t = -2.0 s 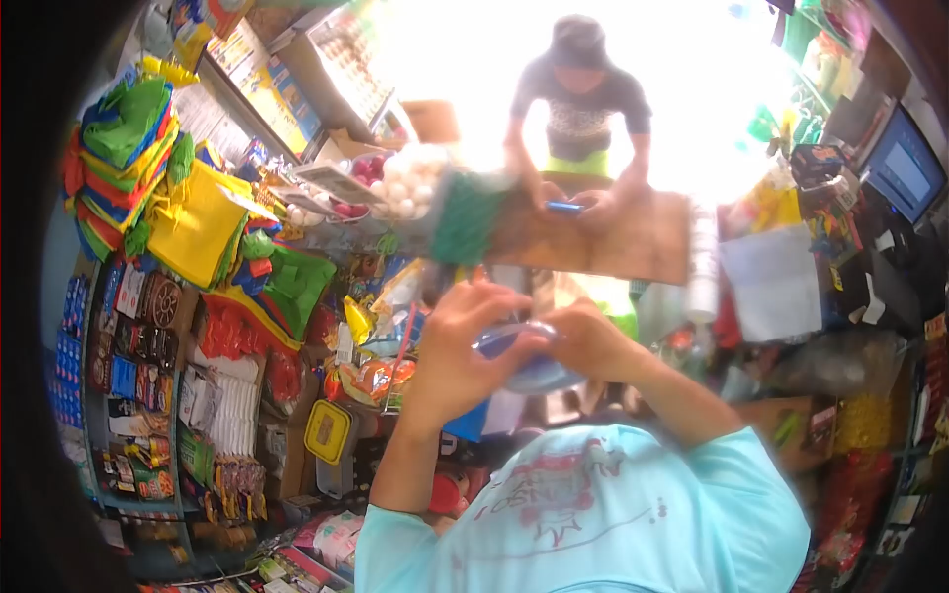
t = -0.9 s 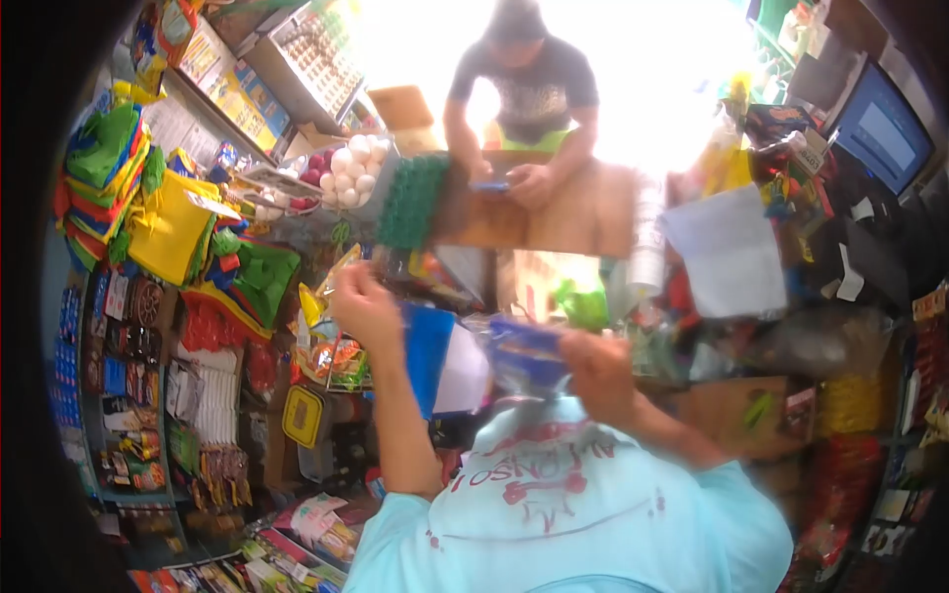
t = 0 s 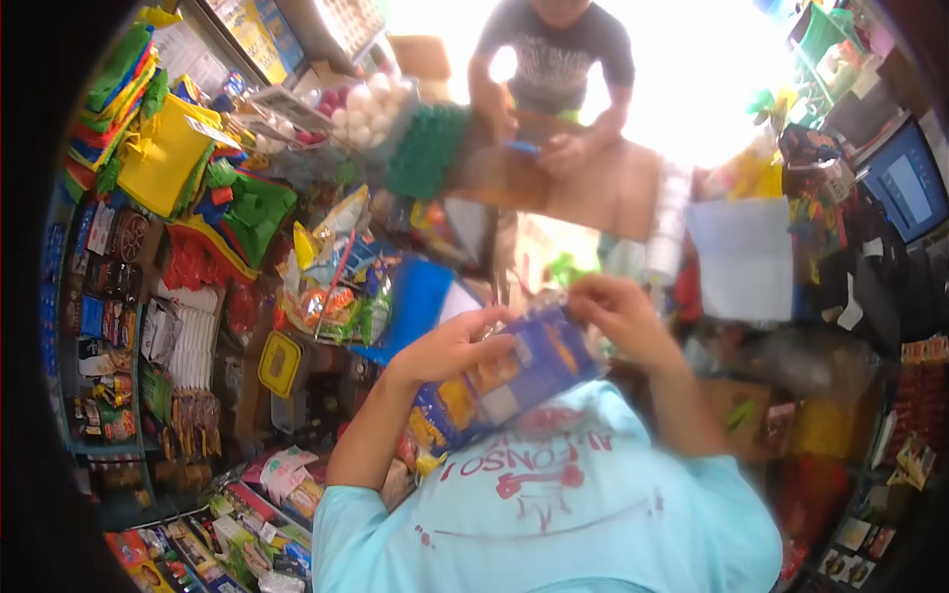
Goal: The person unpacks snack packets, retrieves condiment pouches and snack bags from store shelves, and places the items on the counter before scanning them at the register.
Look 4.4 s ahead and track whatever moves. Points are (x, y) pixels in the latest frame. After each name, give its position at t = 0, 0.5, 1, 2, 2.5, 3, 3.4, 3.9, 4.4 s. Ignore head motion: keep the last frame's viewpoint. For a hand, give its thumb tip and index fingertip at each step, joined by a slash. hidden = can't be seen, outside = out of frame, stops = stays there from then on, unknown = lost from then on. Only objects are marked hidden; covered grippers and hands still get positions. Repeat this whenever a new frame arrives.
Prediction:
long strip of blue snack packets: (507, 378) (523, 373) (590, 330) (766, 165) (637, 168) (601, 240) (458, 276) (401, 251) (447, 375)
clear plastic bag: (497, 385) (507, 389) (483, 389) (493, 344) (519, 345) (408, 351) (356, 223) (308, 198) (358, 360)
left hand: (514, 340)/(522, 330) (520, 403)/(528, 351) (501, 411)/(520, 355) (480, 356)/(471, 332) (571, 290)/(571, 236) (463, 297)/(491, 265) (467, 105)/(471, 112) (416, 90)/(385, 128) (437, 336)/(458, 311)
right hand: (572, 304)/(567, 304) (581, 351)/(592, 353) (709, 263)/(699, 243) unknown

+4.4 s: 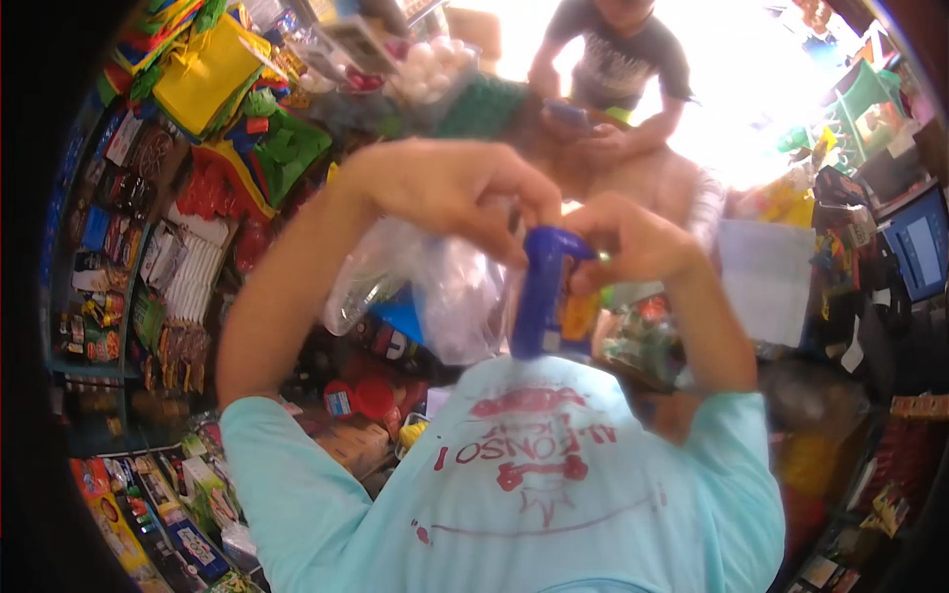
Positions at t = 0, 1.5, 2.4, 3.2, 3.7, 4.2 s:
long strip of blue snack packets: (560, 296) (575, 409) (756, 150) (682, 188) (667, 192) (667, 192)
short strip of blue snack packets: hidden (504, 394) (452, 347) (459, 326) (524, 289) (453, 381)
clear plastic bag: (423, 285) (433, 409) (400, 377) (429, 380) (533, 352) (402, 470)
left hand: (520, 271)/(542, 253) (506, 405)/(506, 390) (456, 350)/(458, 342) (464, 323)/(461, 321) (500, 279)/(499, 276) (343, 422)/(337, 398)
right hand: (573, 292)/(546, 270) (532, 407)/(538, 397) unknown

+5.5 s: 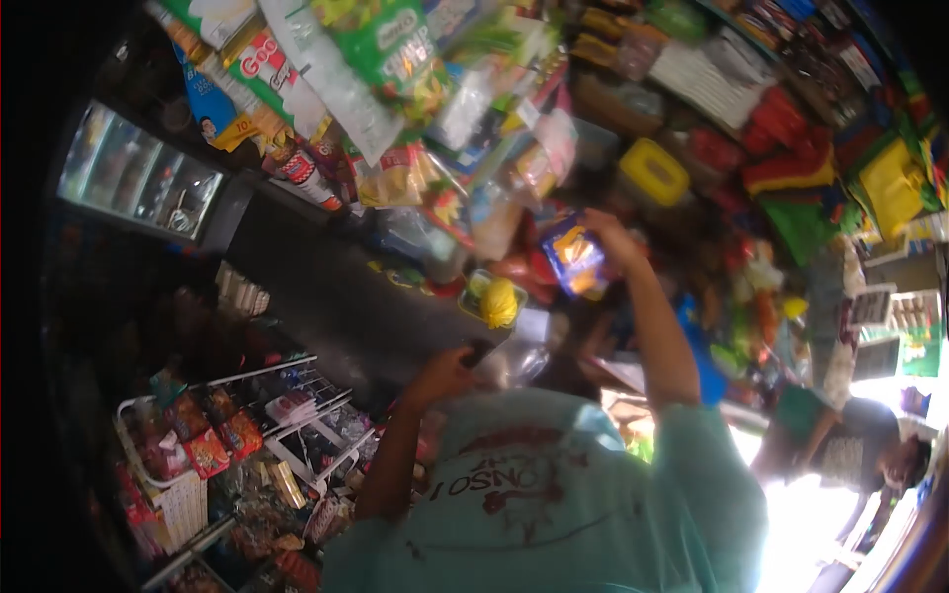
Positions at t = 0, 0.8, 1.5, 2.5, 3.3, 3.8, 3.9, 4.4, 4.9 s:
short strip of blue snack packets: (575, 258) (540, 188) (511, 201) (501, 207) stops
clear plastic bag: (512, 356) (515, 345) (503, 365) (490, 370) (557, 327) (656, 425) (651, 440) (631, 541) outside
left hand: (481, 383)/(477, 352) (501, 376)/(483, 361) (487, 382)/(474, 367) (479, 379)/(473, 361) (567, 279)/(565, 278) (664, 405)/(668, 407) (652, 433)/(661, 423) (629, 541)/(654, 533) outside
right hand: (581, 218)/(576, 217) (563, 161)/(557, 152) (511, 167)/(518, 164) (518, 191)/(512, 158) (533, 361)/(547, 320) (662, 454)/(676, 441) (653, 466)/(667, 454) (607, 554)/(625, 556) outside

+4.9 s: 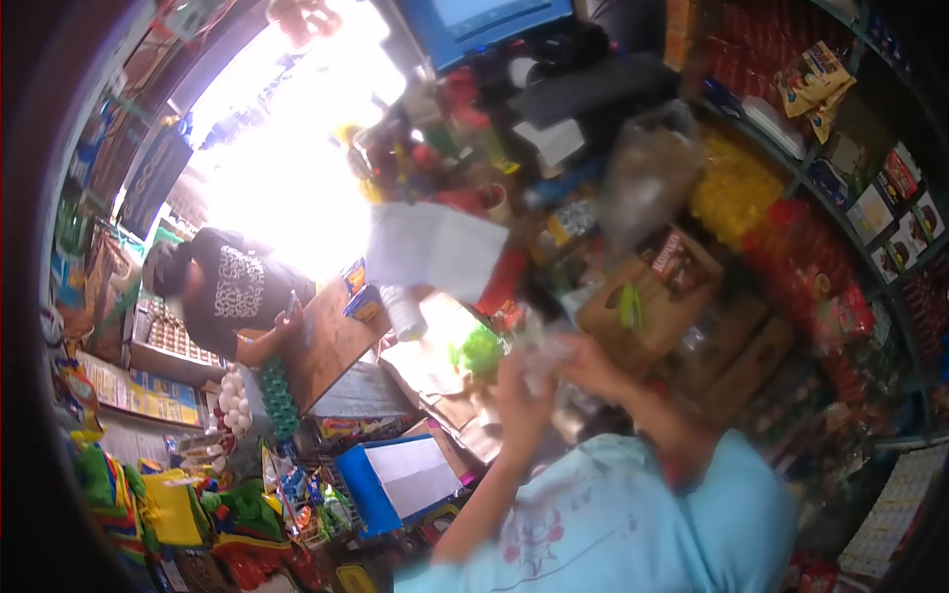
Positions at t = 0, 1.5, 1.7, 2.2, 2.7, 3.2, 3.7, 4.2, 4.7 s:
left hand: (546, 374)/(530, 349) (490, 505)/(482, 503) (490, 550)/(485, 550) outside (624, 520)/(625, 516) (722, 582)/(728, 576) outside unknown
right hand: (549, 364)/(541, 344) (655, 113)/(650, 111) (545, 158)/(551, 147) (317, 563)/(311, 564) outside outside unknown

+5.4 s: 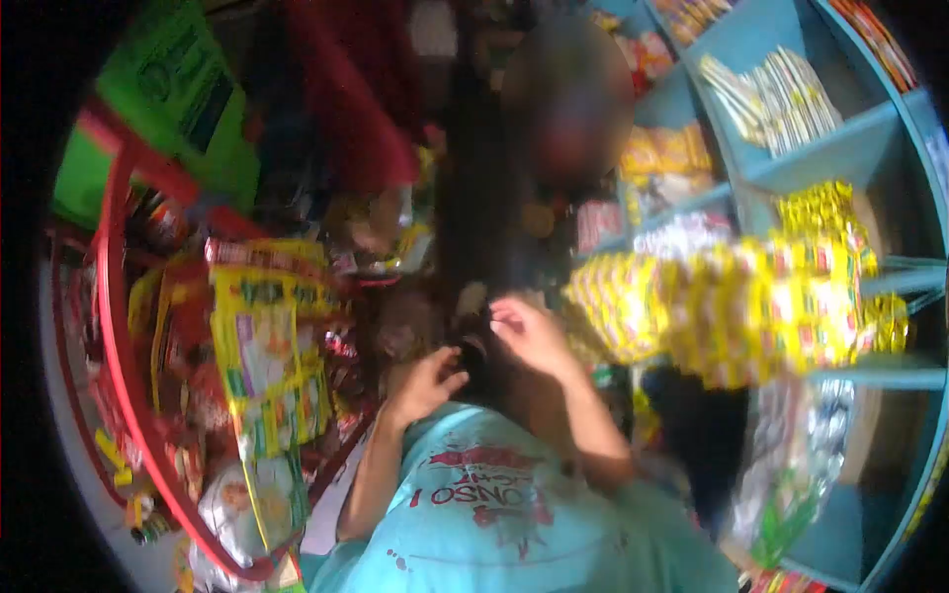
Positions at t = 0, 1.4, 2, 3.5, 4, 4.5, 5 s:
left hand: (468, 378)/(458, 352) (523, 8)/(516, 8) outside (538, 14)/(540, 16) (560, 74)/(560, 80) (523, 141)/(528, 149) (521, 141)/(529, 151)
right hand: (495, 325)/(495, 308) (541, 58)/(542, 62) (543, 40)/(545, 46) (506, 113)/(503, 122) (533, 178)/(527, 183) (494, 186)/(488, 187) (486, 198)/(480, 202)

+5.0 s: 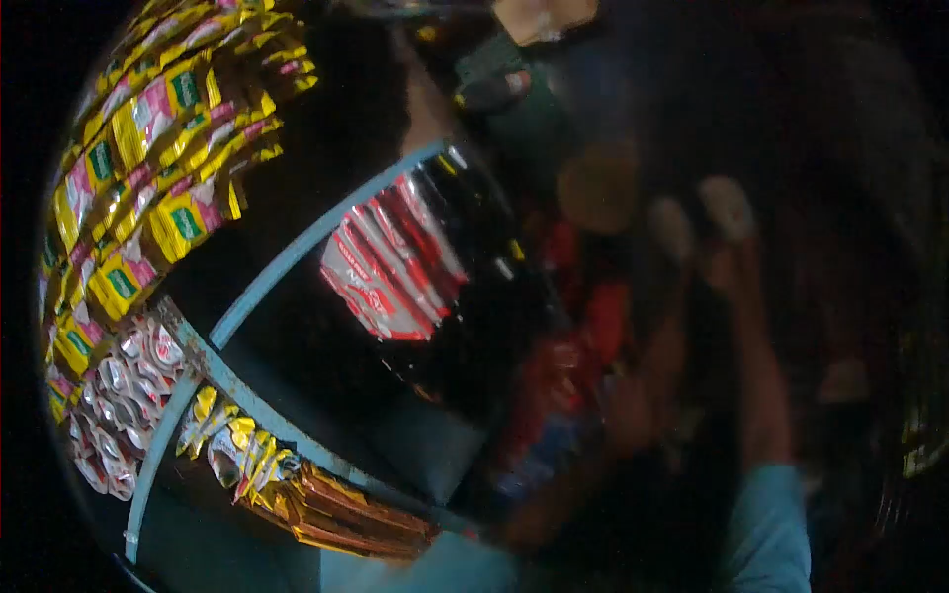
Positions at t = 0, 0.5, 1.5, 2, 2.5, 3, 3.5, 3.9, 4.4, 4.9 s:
left hand: (659, 398)/(641, 375) (662, 379)/(646, 341) (532, 483)/(530, 457) (446, 473)/(467, 425) unknown
right hand: (716, 236)/(724, 224) (705, 259)/(714, 249) (508, 368)/(516, 331) (562, 164)/(582, 153) unknown

